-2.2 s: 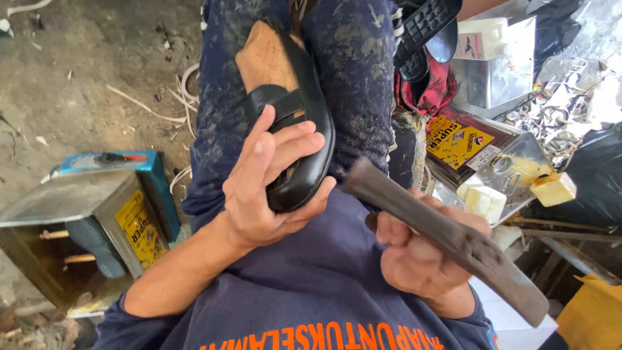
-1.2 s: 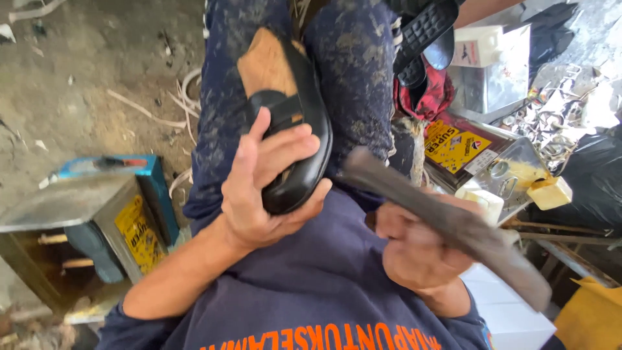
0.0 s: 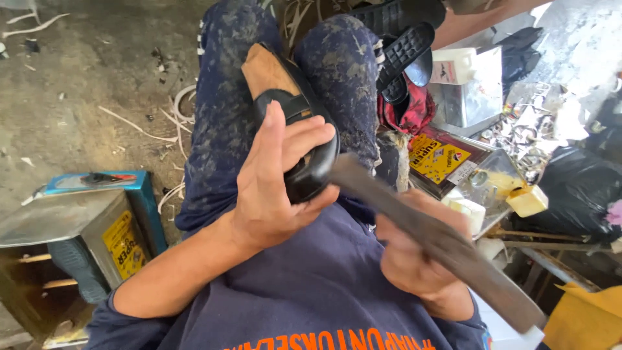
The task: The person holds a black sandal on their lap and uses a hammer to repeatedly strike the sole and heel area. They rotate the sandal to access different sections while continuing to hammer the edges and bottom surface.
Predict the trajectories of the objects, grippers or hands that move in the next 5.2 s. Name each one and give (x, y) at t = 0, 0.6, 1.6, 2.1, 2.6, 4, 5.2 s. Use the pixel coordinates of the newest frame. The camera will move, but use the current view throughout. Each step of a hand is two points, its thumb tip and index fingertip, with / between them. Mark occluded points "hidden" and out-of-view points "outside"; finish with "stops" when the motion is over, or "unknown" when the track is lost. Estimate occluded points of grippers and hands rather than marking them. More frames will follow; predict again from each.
black sandal on wooden last: (294, 117) (305, 125) (304, 115) (299, 113) (295, 111) (291, 109) (300, 106)
metal cobbler's hammer: (437, 238) (506, 220) (457, 169) (457, 177) (457, 181) (413, 181) (479, 128)
left hand: (342, 181)/(280, 123) (353, 171)/(336, 119) (359, 145)/(366, 106) (363, 144)/(364, 103) (365, 137)/(355, 99) (361, 132)/(342, 99) (358, 135)/(349, 102)
right hand: (395, 219)/(393, 221) (469, 200)/(438, 211) (434, 164)/(418, 176) (425, 165)/(433, 160) (418, 163)/(423, 153) (388, 123)/(448, 157) (442, 127)/(439, 138)

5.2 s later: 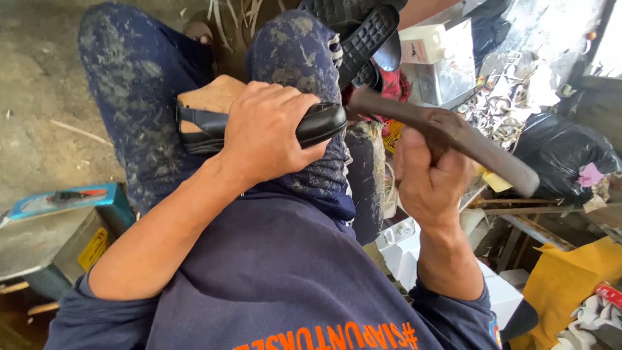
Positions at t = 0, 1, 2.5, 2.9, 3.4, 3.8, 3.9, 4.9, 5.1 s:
black sandal on wooden last: (260, 119) (244, 170) (235, 167) (173, 185) (157, 164) (134, 158) (143, 151) (245, 136) (240, 124)
metal cobbler's hammer: (442, 131) (410, 232) (390, 236) (361, 163) (253, 190) (306, 213) (239, 220) (322, 95) (340, 72)
left hand: (325, 142)/(312, 109) (297, 210)/(272, 172) (282, 213)/(256, 166) (141, 258)/(157, 180) (5, 194)/(137, 173) outside/(125, 163) outside/(131, 154) (249, 15)/(270, 82) (247, 10)/(254, 70)
right hand: (406, 132)/(405, 143) (374, 223)/(382, 212) (351, 226)/(359, 224) (327, 164)/(327, 197) (233, 200)/(250, 194) (337, 198)/(367, 196) (225, 202)/(223, 206) (286, 112)/(297, 88) (308, 84)/(318, 55)

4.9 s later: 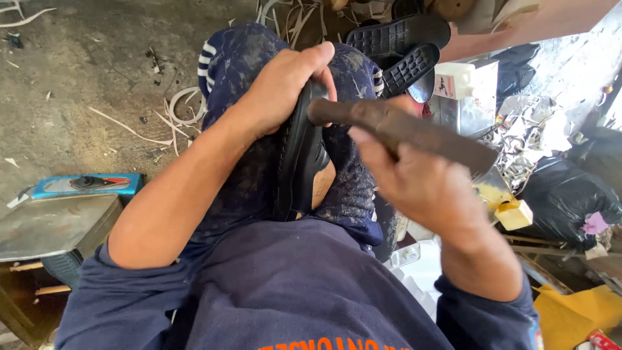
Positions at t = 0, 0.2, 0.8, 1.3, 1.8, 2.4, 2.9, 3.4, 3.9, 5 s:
black sandal on wooden last: (305, 151) (304, 139) (308, 147) (309, 152) (305, 156) (282, 215) (294, 198) (304, 203) (311, 208) (314, 205)
metal cobbler's hammer: (394, 126) (419, 111) (427, 79) (374, 134) (343, 209) (390, 188) (419, 236) (406, 277) (416, 297) (413, 206)
left hand: (333, 44)/(335, 104) (332, 40)/(326, 92) (335, 50)/(333, 107) (333, 45)/(338, 108) (323, 47)/(331, 107) (293, 269)/(285, 236) (310, 252)/(282, 237) (324, 251)/(300, 239) (334, 256)/(316, 234) (336, 248)/(312, 238)
right hand: (360, 138)/(367, 116) (387, 117)/(398, 92) (394, 91)/(395, 127) (348, 143)/(366, 127) (333, 204)/(344, 202) (370, 193)/(350, 193) (392, 237)/(383, 232) (377, 274)/(395, 270) (386, 287)/(386, 280) (391, 207)/(379, 223)

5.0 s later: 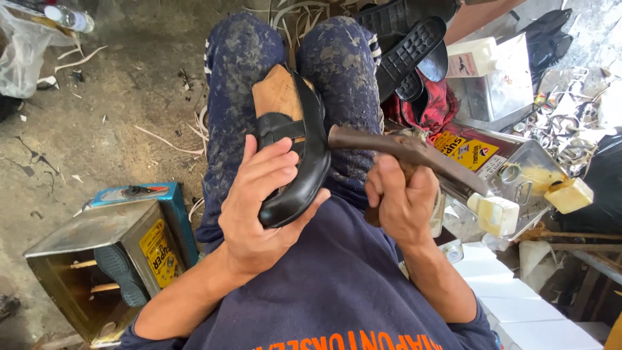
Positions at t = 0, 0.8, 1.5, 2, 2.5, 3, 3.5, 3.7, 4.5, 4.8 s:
black sandal on wooden last: (294, 144) (299, 147) (320, 131) (321, 126) (319, 109) (326, 104) (319, 103) (315, 101) (316, 108) (316, 107)
metal cobbler's hammer: (408, 153) (435, 269) (455, 224) (453, 247) (492, 179) (484, 158) (452, 178) (424, 177) (485, 192) (463, 227)
left hand: (324, 193)/(291, 173) (344, 172)/(306, 150) (358, 168)/(345, 140) (364, 162)/(350, 132) (380, 130)/(367, 101) (379, 131)/(379, 92) (376, 133)/(379, 89) (376, 132)/(379, 89) (371, 127)/(362, 82) (376, 127)/(373, 88)
right hand: (384, 155)/(376, 176) (412, 254)/(394, 265) (426, 217)/(432, 208) (420, 238)/(400, 227) (467, 175)/(448, 196) (454, 157)/(434, 171) (426, 167)/(428, 165) (409, 169)/(415, 167) (430, 188)/(410, 202) (419, 204)/(423, 210)

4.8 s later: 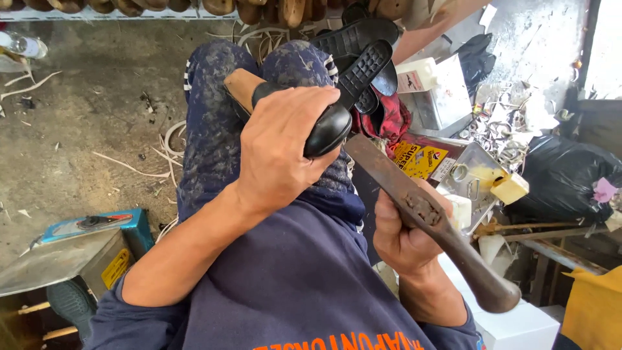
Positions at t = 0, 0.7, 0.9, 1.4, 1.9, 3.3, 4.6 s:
black sandal on wooden last: (288, 113) (288, 111) (288, 112) (284, 119) (275, 129) (255, 143) (267, 86)
metal cobbler's hammer: (423, 209) (419, 217) (409, 210) (422, 218) (415, 226) (404, 200) (352, 158)
left hand: (342, 129)/(335, 94) (349, 134)/(335, 96) (343, 134)/(334, 98) (332, 144)/(321, 111) (315, 163)/(301, 138) (288, 215)/(246, 170) (262, 60)/(263, 81)
right hand: (384, 193)/(388, 200) (383, 199)/(392, 200) (385, 202)/(408, 190) (377, 205)/(387, 197) (367, 217)/(389, 213) (367, 208)/(366, 219) (316, 149)/(322, 129)

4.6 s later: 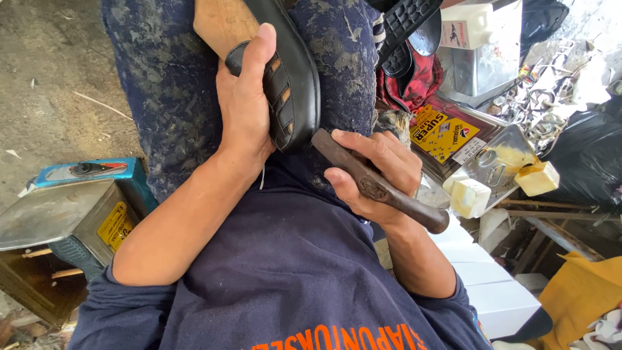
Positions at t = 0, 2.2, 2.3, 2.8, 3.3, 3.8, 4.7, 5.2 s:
black sandal on wooden last: (272, 70) (277, 79) (276, 64) (278, 91) (295, 169) (280, 131) (292, 112) (293, 150)
metal cobbler's hammer: (374, 185) (424, 143) (469, 154) (424, 177) (450, 169) (470, 160) (492, 121) (466, 157)
left hand: (266, 34)/(267, 59) (265, 53)/(272, 55) (262, 47)/(278, 51) (268, 67)/(282, 66) (326, 203)/(327, 147) (374, 141)/(346, 100) (379, 131)/(353, 100) (334, 205)/(318, 147)
right hand: (330, 170)/(340, 137) (387, 150)/(381, 137) (407, 159)/(396, 154) (394, 181)/(380, 193) (427, 168)/(417, 175) (444, 164)/(434, 160) (447, 128)/(440, 116) (441, 159)/(425, 166)

